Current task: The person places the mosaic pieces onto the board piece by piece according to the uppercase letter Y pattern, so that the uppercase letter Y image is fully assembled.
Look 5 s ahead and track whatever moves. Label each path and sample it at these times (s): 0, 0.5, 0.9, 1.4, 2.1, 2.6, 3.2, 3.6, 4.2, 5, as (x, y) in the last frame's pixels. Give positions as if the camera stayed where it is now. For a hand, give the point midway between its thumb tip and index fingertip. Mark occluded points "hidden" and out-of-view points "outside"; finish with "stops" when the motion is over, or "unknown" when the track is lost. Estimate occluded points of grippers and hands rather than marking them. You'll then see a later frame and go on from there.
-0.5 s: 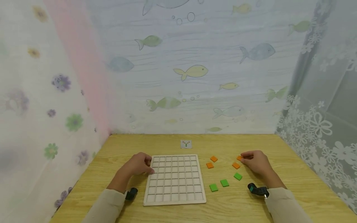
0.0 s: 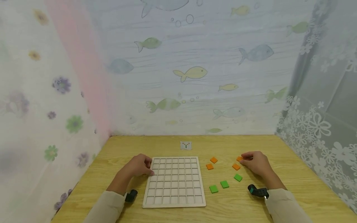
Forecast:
orange square tile: (240, 159) (240, 158) (237, 157) (227, 154) (214, 151) (205, 152) (196, 157) (192, 161) (190, 164) (188, 166)
right hand: (239, 159) (239, 159) (235, 157) (225, 155) (213, 153) (204, 153) (195, 156) (191, 160) (188, 163) (187, 165)

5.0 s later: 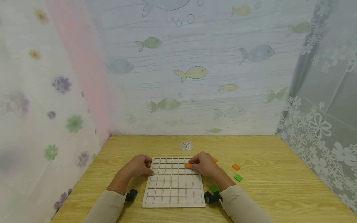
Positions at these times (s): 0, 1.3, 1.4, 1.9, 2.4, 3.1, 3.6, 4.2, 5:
orange square tile: (215, 160) hidden hidden (214, 160) (214, 160) (213, 161) (209, 160) (203, 159) (195, 161)
right hand: (187, 165) (204, 156) (207, 156) (211, 158) (212, 159) (211, 158) (208, 156) (203, 158) (195, 159)

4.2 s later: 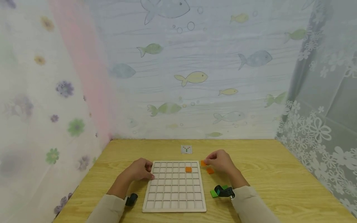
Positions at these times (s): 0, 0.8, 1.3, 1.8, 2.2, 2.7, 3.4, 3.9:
orange square tile: (204, 163) (196, 165) (191, 167) (188, 168) (185, 170) (184, 172) (183, 174) (183, 175)
right hand: (204, 161) (195, 163) (191, 165) (187, 167) (186, 168) (184, 170) (182, 172) (182, 173)

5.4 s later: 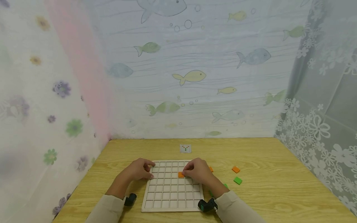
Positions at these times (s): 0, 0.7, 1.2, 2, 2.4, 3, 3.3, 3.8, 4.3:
right hand: (181, 173) (182, 171) (187, 164) (201, 162) (207, 164) (207, 167) (207, 167) (208, 168) (204, 167)

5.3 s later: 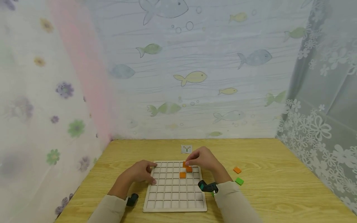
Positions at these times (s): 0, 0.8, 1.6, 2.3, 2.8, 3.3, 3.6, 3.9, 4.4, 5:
orange square tile: (186, 164) (173, 166) (170, 172) (169, 174) stops
right hand: (184, 162) (172, 164) (168, 169) (169, 171) (168, 173) (168, 174) (168, 173) (168, 173) (169, 169) (179, 169)

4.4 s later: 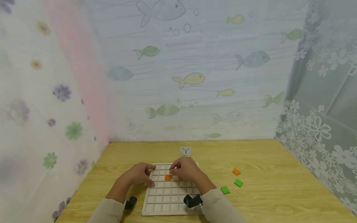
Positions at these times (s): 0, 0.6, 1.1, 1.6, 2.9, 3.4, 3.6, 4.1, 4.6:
right hand: (168, 171) (178, 171) (194, 168) (214, 161) (232, 170) (232, 171) stops

